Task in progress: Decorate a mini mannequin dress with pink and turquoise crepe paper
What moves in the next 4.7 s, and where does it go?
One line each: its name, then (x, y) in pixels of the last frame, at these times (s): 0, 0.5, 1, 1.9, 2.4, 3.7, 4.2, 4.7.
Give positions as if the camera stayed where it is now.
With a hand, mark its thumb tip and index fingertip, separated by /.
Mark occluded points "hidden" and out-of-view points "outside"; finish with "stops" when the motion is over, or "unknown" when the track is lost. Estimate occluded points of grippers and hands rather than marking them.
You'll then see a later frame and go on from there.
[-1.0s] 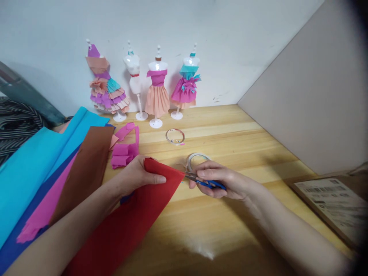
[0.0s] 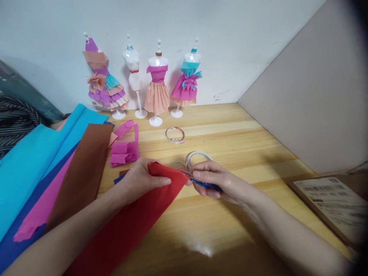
blue thread snips: (201, 183) (198, 182) (199, 183) (197, 182) (199, 184) (206, 172) (207, 181) (200, 182)
left hand: (170, 182)/(167, 181) (172, 184)/(162, 184) (172, 185)/(162, 185) (171, 185)/(160, 185) (173, 187)/(160, 186) (173, 189)/(169, 182) (169, 183)/(170, 165) (172, 182)/(172, 170)
right hand: (190, 174)/(190, 186) (190, 172)/(192, 186) (190, 173)/(190, 187) (189, 174)/(191, 185) (189, 177)/(195, 186) (207, 170)/(198, 179) (208, 174)/(205, 183) (198, 176)/(204, 185)

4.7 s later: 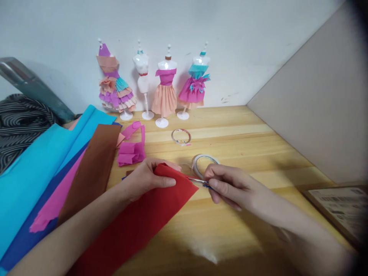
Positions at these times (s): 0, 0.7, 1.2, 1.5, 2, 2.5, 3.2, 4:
blue thread snips: (208, 185) (204, 185) (199, 185) (197, 184) (196, 184) (196, 186) (202, 182) (199, 182)
left hand: (179, 184)/(179, 171) (180, 184)/(180, 174) (183, 188)/(183, 180) (183, 187)/(184, 182) (181, 187)/(182, 185) (182, 187)/(181, 187) (180, 184)/(178, 183) (181, 185)/(178, 181)
right hand: (207, 179)/(212, 189) (202, 182)/(206, 188) (197, 180)/(203, 190) (196, 177)/(201, 191) (195, 178)/(210, 197) (194, 180)/(207, 197) (199, 176)/(216, 194) (195, 176)/(212, 195)

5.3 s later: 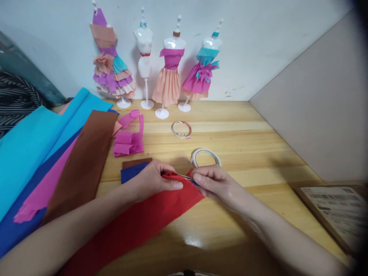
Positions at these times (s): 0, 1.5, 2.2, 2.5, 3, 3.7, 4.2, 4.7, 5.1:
long red crepe paper sheet: (129, 226) (128, 227) (126, 228) (126, 228) (127, 228) (129, 229) (72, 224) outside outside
blue thread snips: (194, 181) (194, 182) (192, 183) (192, 183) (190, 186) (206, 178) (248, 155) (210, 191) (188, 198)
small red crepe paper piece: hidden hidden hidden hidden hidden hidden (215, 148) (181, 195) (160, 220)
right hand: (191, 175)/(206, 194) (192, 176)/(202, 188) (191, 179)/(198, 190) (190, 179)/(203, 191) (190, 181)/(191, 194) (195, 185)/(192, 177) (229, 161)/(228, 159) (200, 209)/(202, 199) (177, 214)/(173, 198)

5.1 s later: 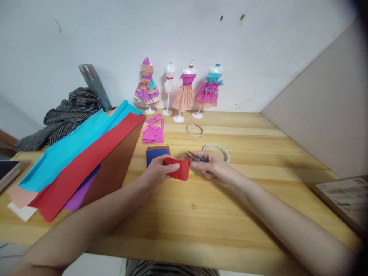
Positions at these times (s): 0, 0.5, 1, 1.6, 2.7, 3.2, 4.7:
blue thread snips: (197, 159) (197, 164) (196, 164) (194, 167) (196, 171) (195, 169) (175, 188)
small red crepe paper piece: (178, 169) (179, 170) (178, 171) (185, 178) (183, 183) (185, 181) (178, 173)
left hand: (182, 165)/(175, 165) (182, 169)/(181, 166) (188, 177)/(183, 170) (186, 176)/(184, 180) (188, 173)/(182, 183) (186, 172)/(180, 182) (175, 167)/(176, 171)
right hand: (190, 164)/(187, 163) (187, 169)/(186, 165) (185, 170)/(192, 173) (185, 175)/(184, 172) (185, 173)/(184, 171) (184, 176)/(188, 176) (184, 184)/(182, 181)

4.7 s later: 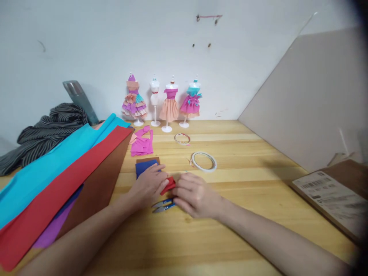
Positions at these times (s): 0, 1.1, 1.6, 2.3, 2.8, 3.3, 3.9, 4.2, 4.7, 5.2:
small red crepe paper piece: (168, 185) (171, 174) (179, 168) (174, 161) (178, 160) (185, 167) (182, 162) (181, 164) (178, 160) (163, 154)
white tape roll: (204, 161) (203, 159) (200, 158) (212, 140) (215, 138) (207, 142) (207, 142) (203, 146) (202, 148) (199, 151)
left hand: (165, 178)/(167, 183) (174, 166)/(175, 169) (186, 159)/(187, 161) (183, 152)/(183, 150) (187, 150)/(186, 151) (197, 155)/(200, 153) (198, 152)/(196, 150) (199, 156)/(196, 152) (190, 154)/(192, 153) (167, 146)/(172, 146)
right hand: (175, 196)/(173, 193) (204, 149)/(204, 151) (198, 162)/(198, 164) (207, 147)/(206, 149) (209, 144)/(209, 147) (205, 146)/(207, 150) (203, 146)/(204, 150) (200, 148)/(202, 153) (198, 151)/(201, 155) (196, 154)/(198, 157)

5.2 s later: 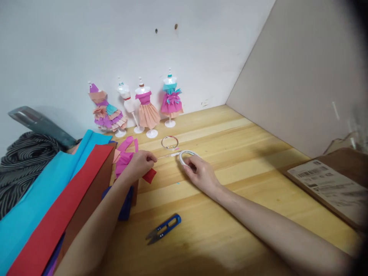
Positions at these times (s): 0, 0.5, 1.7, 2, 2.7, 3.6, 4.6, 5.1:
small red crepe paper piece: (149, 176) (173, 196) (184, 206) hidden hidden (162, 188) (164, 184) (165, 181)
white tape roll: (189, 159) (190, 154) (197, 149) (202, 143) (198, 160) (192, 166) (183, 155) (177, 152)
left hand: (152, 165)/(158, 163) (173, 177)/(181, 178) (181, 186)/(187, 191) (175, 172)/(181, 171) (172, 171)/(181, 163) (173, 169)/(180, 170) (172, 162)/(174, 162) (170, 159)/(171, 162)
right hand: (185, 166)/(187, 168) (188, 160)/(189, 162) (203, 140)/(203, 139) (211, 136)/(208, 134) (204, 148)/(198, 147) (198, 148)/(190, 156) (197, 158)/(196, 166) (212, 147)/(213, 159)

